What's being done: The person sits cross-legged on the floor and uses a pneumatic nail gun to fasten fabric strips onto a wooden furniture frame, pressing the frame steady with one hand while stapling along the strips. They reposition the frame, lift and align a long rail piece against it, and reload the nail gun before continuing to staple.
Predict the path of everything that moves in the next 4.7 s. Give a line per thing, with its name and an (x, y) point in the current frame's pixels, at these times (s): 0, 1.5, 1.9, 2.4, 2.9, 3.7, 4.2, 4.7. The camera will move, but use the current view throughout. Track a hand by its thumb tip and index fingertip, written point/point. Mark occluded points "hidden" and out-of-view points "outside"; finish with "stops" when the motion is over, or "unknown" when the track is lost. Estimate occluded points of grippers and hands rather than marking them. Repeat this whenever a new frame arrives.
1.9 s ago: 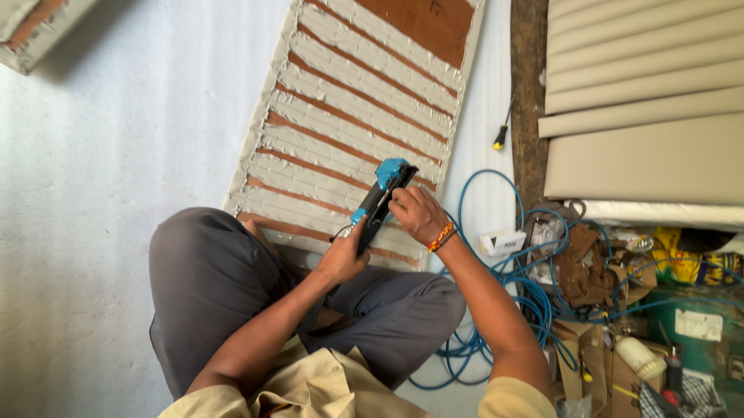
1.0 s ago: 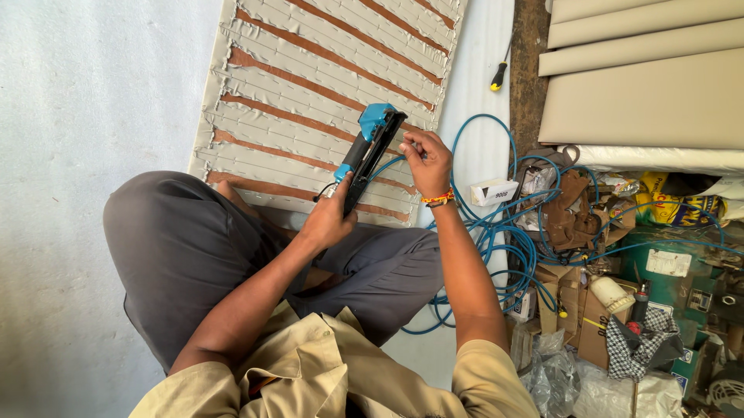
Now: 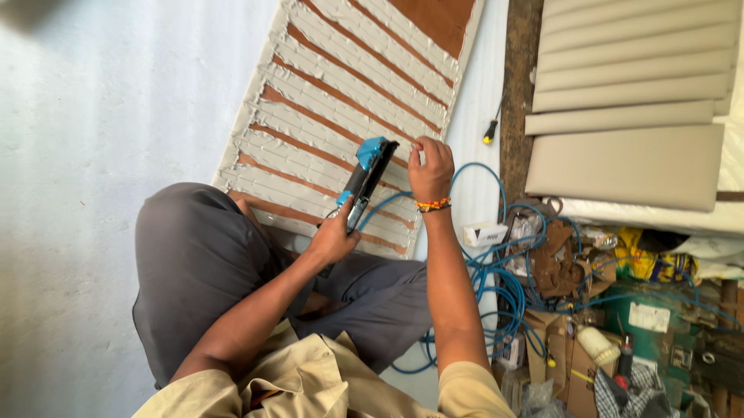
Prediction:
blue and black pneumatic staple gun: (366, 176) (374, 184) stops
small strip of metal staples: (414, 145) (397, 178) (395, 180) (395, 183) (395, 179) (401, 172) (404, 192) (400, 190)
left hand: (355, 232)/(347, 191) (360, 245)/(357, 202) stops
right hand: (416, 148)/(417, 141) (403, 179)/(398, 177) (404, 183)/(396, 178) (400, 187)/(396, 179) (399, 185)/(395, 177) (409, 181)/(403, 169) (412, 193)/(413, 184) (404, 192)/(406, 186)

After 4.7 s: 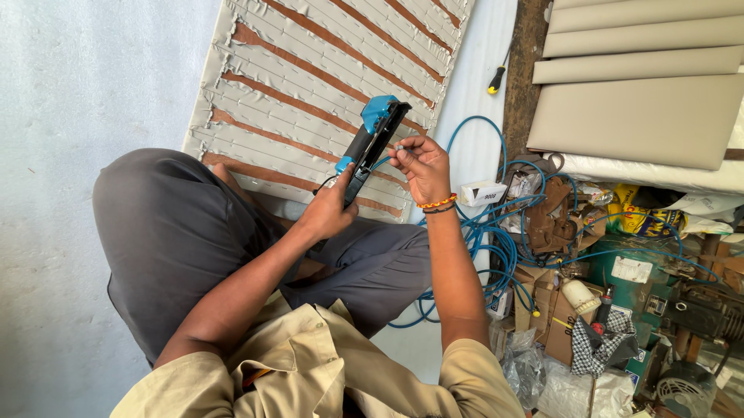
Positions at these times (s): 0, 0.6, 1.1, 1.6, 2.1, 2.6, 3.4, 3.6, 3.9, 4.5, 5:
blue and black pneumatic staple gun: (370, 139) (371, 139) (370, 141) (371, 140) (371, 139) (369, 138) (370, 141) (371, 141) (371, 140) (386, 144) (411, 157)
small strip of metal staples: (398, 149) (384, 146) (382, 143) (381, 142) (379, 141) (380, 134) hidden hidden hidden hidden hidden
left hand: (354, 206)/(347, 158) (354, 208)/(350, 161) (355, 209)/(350, 162) (355, 210)/(350, 162) (354, 209)/(350, 162) (354, 208)/(348, 160) (355, 210)/(351, 161) (355, 209)/(351, 161) (355, 210)/(350, 161) (360, 216)/(360, 169) (359, 235)/(369, 183)
right hand: (402, 151)/(404, 144) (387, 149)/(384, 145) (399, 152)/(385, 148) (396, 156)/(384, 148) (390, 155)/(379, 145) (397, 148)/(381, 138) (414, 129)/(403, 115) (411, 129)/(404, 113) (413, 141)/(411, 123) (399, 147)/(381, 138) (411, 157)/(403, 140)

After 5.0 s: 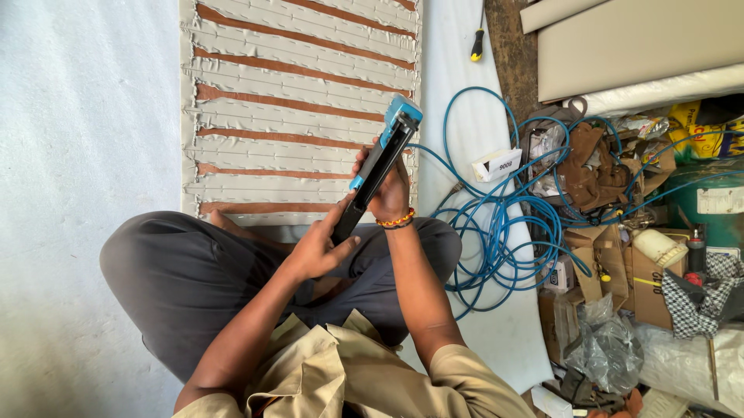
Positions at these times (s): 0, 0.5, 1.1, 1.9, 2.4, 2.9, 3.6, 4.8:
blue and black pneumatic staple gun: (385, 153) (387, 155) (378, 155) (328, 162) (328, 161) (311, 164) (303, 156) (362, 133)
left hand: (354, 243)/(351, 190) (359, 246)/(351, 193) (347, 251)/(342, 216) (339, 235)/(324, 210) (316, 230)/(297, 206) (289, 196)/(275, 176) (283, 196)/(296, 183) (280, 158)/(272, 142)
right hand: (386, 154)/(375, 139) (387, 157)/(374, 139) (380, 147)/(367, 137) (321, 161)/(314, 162) (319, 162)/(316, 160) (320, 163)/(304, 169) (314, 167)/(301, 161) (374, 132)/(381, 118)

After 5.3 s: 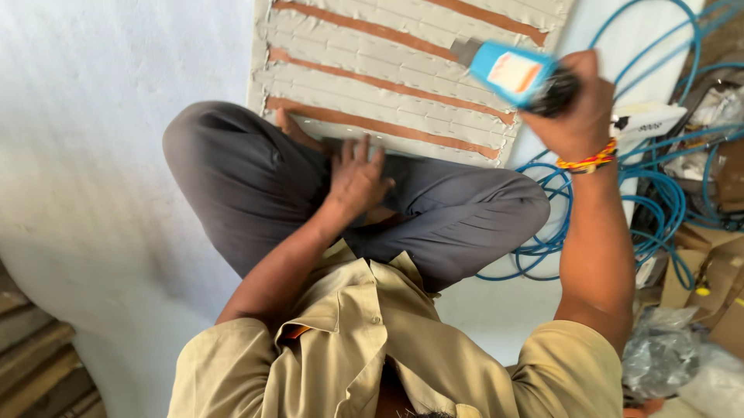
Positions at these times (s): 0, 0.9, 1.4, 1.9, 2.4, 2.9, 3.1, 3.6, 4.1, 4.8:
blue and black pneumatic staple gun: (520, 77) (405, 112) (404, 112) (412, 108) (385, 106) (386, 104) (389, 102) (488, 108) (568, 140) (564, 120)
left hand: (389, 182)/(378, 140) (351, 94)/(342, 113) (349, 91)/(322, 118) (345, 90)/(320, 113) (332, 110)/(343, 124) (336, 101)/(357, 131) (337, 103)/(357, 133) (330, 98)/(355, 121) (316, 87)/(332, 112) (310, 82)/(316, 108)
right hand: (516, 100)/(554, 66) (421, 132)/(422, 113) (418, 131)/(421, 116) (427, 126)/(433, 114) (403, 126)/(411, 114) (402, 124)/(408, 111) (404, 123)/(410, 111) (498, 128)/(512, 107) (552, 157)/(572, 135) (536, 134)/(558, 116)

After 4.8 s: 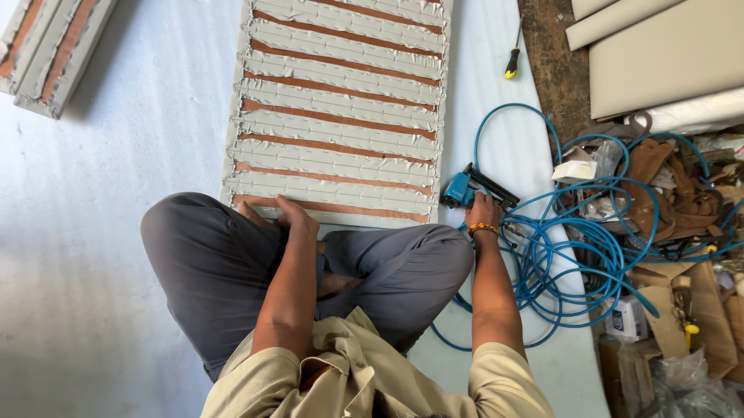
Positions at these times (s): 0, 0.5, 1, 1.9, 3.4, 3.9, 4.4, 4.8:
large wooden panel with stapled fabric strips: (341, 93) (341, 93) (343, 83) (346, 71) (331, 67) (329, 79) (301, 50) (301, 50)
long narrow fabric-wrapped rail: (72, 46) (72, 46) (72, 46) (72, 46) (72, 46) (72, 46) (72, 46) outside
left hand: (272, 190)/(282, 214) (282, 191)/(289, 206) (319, 194)/(321, 199) (264, 139)/(243, 137) (235, 117)/(222, 139) (226, 116)/(208, 134) (82, 113)/(8, 78) (30, 82)/(7, 100)
right hand: (464, 207)/(475, 190) (440, 206)/(448, 195) (420, 174)/(428, 157) (416, 144)/(427, 130) (415, 102)/(434, 92) (423, 141)/(441, 127) (432, 201)/(445, 206) (423, 217)/(434, 224)

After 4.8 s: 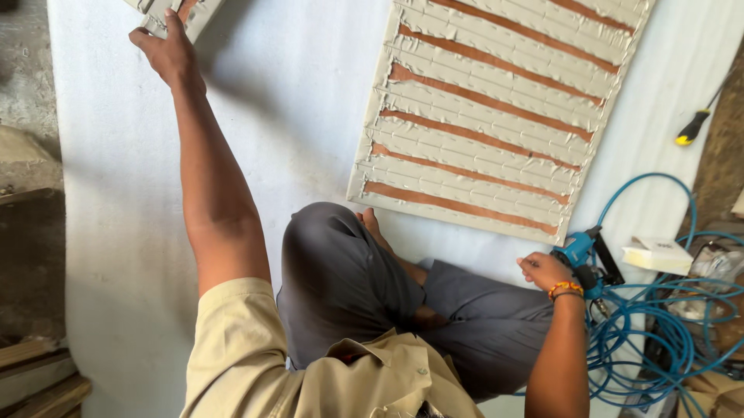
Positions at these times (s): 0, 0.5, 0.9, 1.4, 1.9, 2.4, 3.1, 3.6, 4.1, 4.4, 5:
long narrow fabric-wrapped rail: (186, 14) (183, 26) (179, 28) (232, 12) (264, 13) (297, 23) (566, 281) outside (684, 305) (481, 197) (513, 194)
left hand: outside/(131, 8) (196, 26)/(176, 19) (206, 40)/(189, 23) (251, 73)/(230, 56) (287, 97)/(273, 88) (310, 113)/(295, 101) (296, 167)/(298, 141) (375, 208)/(378, 182) (415, 233)/(410, 202) (452, 242)/(441, 215) (505, 260)/(492, 238)
right hand: (516, 259)/(521, 267) (520, 259)/(526, 259) (516, 257)/(523, 258) (515, 256)/(521, 257) (514, 253)/(519, 255) (478, 224)/(478, 224) (457, 206)/(450, 211) (453, 204)/(442, 208) (457, 192)/(447, 200) (520, 212)/(495, 213) (526, 238)/(522, 225)

